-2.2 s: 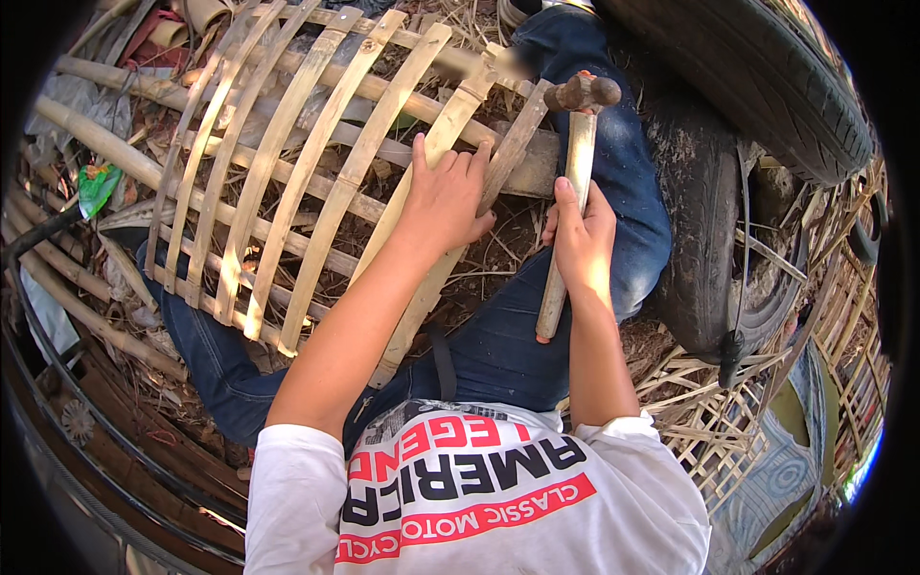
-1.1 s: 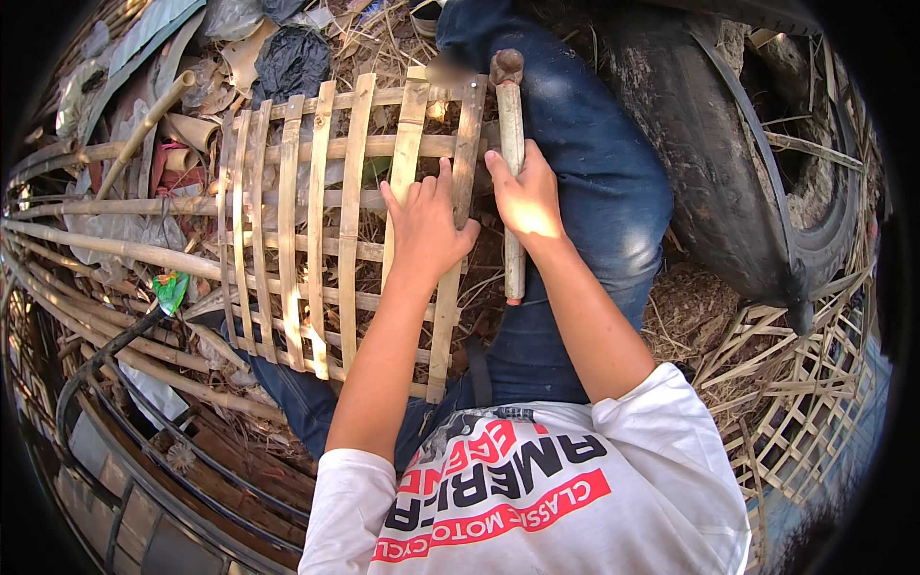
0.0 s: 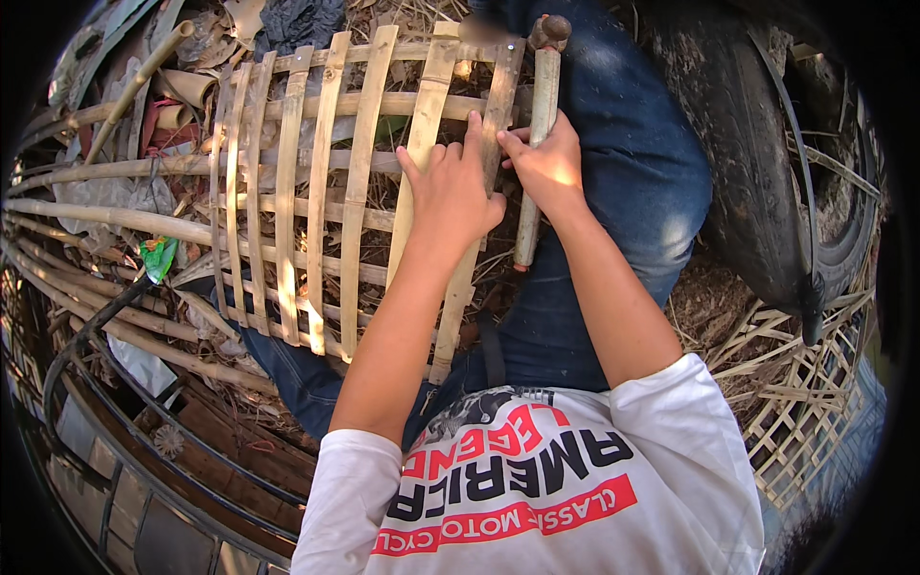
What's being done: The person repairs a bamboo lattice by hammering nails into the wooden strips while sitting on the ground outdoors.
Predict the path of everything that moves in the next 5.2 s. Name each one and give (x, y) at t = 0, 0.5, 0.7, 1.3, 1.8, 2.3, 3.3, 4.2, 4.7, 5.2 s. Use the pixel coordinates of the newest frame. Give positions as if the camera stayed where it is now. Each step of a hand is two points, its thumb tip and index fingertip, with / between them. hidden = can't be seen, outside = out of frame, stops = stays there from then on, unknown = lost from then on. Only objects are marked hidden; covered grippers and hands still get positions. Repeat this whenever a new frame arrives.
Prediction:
bamboo lattice panel: (352, 194) (353, 195) (352, 194) (347, 200) (344, 208) (359, 216) (344, 198) (353, 193) (347, 196) (342, 195)
hammer with pale handle: (542, 122) (542, 122) (547, 123) (551, 122) (559, 121) (570, 146) (545, 142) stops
left hand: (490, 199)/(469, 115) (494, 192)/(467, 117) (492, 194)/(465, 120) (497, 195)/(484, 113) (503, 196)/(505, 136) (513, 195)/(512, 135) (452, 147)/(457, 109) (460, 121)/(467, 92) (455, 124)/(463, 92) (486, 217)/(454, 172)
right hand: (502, 134)/(525, 119) (504, 135)/(525, 116) (503, 136)/(526, 120) (507, 132)/(527, 121) (521, 123)/(540, 127) (561, 155)/(599, 168) (503, 150)/(524, 147) stops

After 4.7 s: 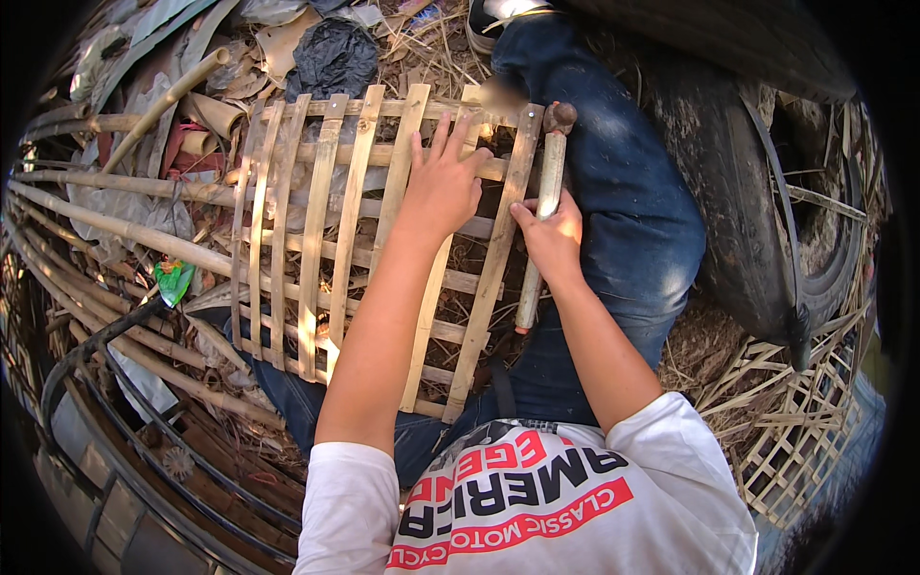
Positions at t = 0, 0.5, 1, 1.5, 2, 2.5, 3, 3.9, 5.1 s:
bamboo lattice panel: (374, 244) (372, 244) (365, 252) (368, 254) (369, 253) (377, 260) (387, 267) (397, 271) (398, 274)
hammer with pale handle: (549, 201) (550, 198) (553, 193) (585, 201) (589, 195) (582, 199) (598, 189) (591, 186) (593, 211)
left hand: (476, 183)/(484, 153) (502, 271)/(476, 229) (514, 266)/(489, 237) (510, 250)/(494, 249) (522, 253)/(498, 244) stops
right hand: (515, 206)/(532, 206) (516, 205)/(535, 206) (517, 199)/(541, 201) (553, 199)/(562, 204) (573, 208)/(610, 205) (578, 212)/(613, 209) (582, 204)/(616, 207) (576, 204)/(609, 205) (585, 224)/(617, 234)

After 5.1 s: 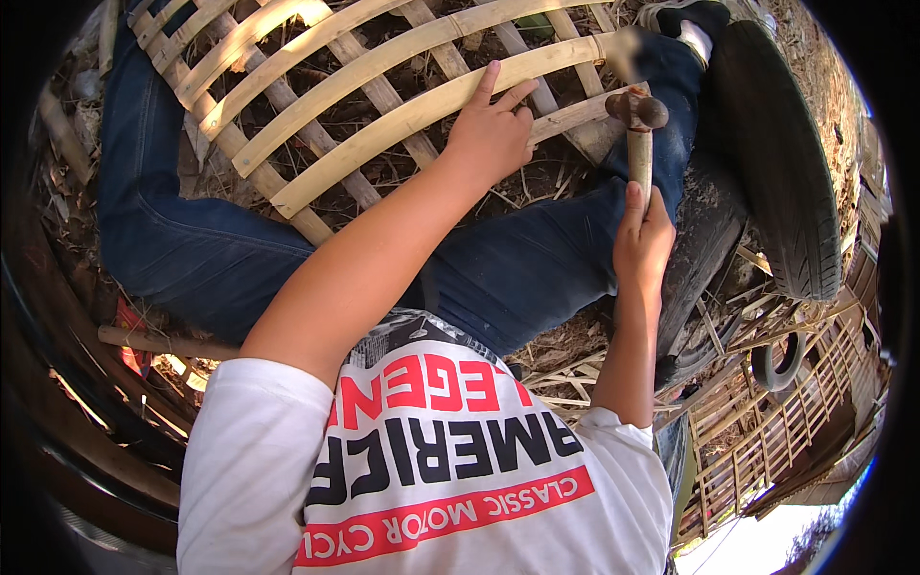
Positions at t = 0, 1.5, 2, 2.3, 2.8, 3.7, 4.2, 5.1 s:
bamboo lattice panel: (381, 65) (372, 54) (359, 52) (353, 63) (369, 57) hidden hidden hidden
hammer with pale handle: (640, 175) (633, 180) (604, 163) (603, 166) (650, 198) (636, 213) (627, 208) (618, 204)
right hand: (633, 177)/(632, 203) (628, 161)/(606, 179) (606, 146)/(594, 170) (617, 143)/(601, 167) (658, 185)/(629, 204) (630, 203)/(604, 215) (621, 199)/(597, 215) (608, 197)/(589, 216)

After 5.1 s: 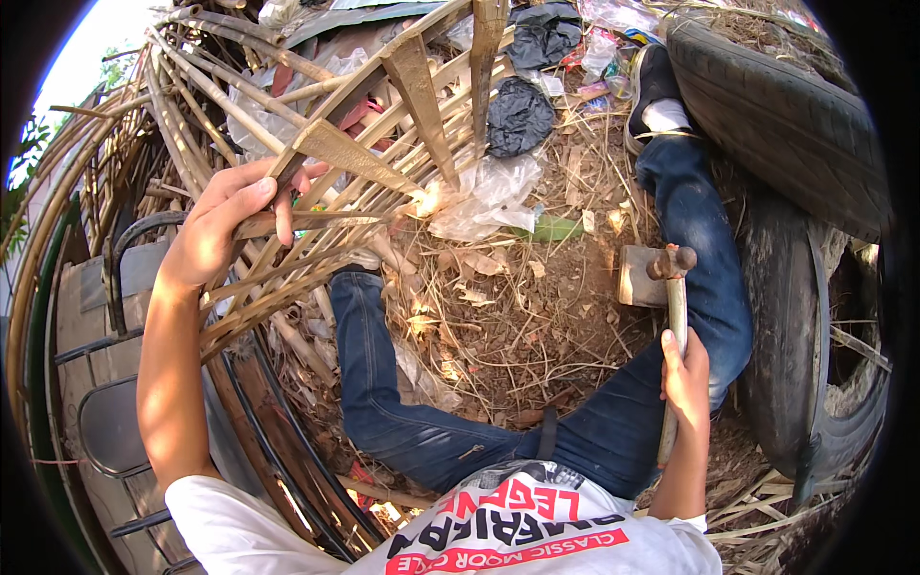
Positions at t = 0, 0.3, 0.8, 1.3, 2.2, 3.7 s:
bamboo lattice panel: (367, 180) (368, 184) (418, 235) (462, 308) (468, 306) (433, 217)
hammer with pale handle: (677, 331) (676, 329) (613, 353) (591, 428) hidden (562, 377)
left hand: (268, 173)/(309, 183) (283, 181)/(315, 195) (465, 283)/(469, 272) (559, 387)/(546, 355) (387, 252)/(382, 252) (320, 240)/(342, 252)
right hand: (667, 330)/(668, 352) (665, 330)/(667, 354) (593, 360)/(609, 361) (546, 385)/(547, 363) (577, 351)/(581, 330) (639, 283)/(630, 263)

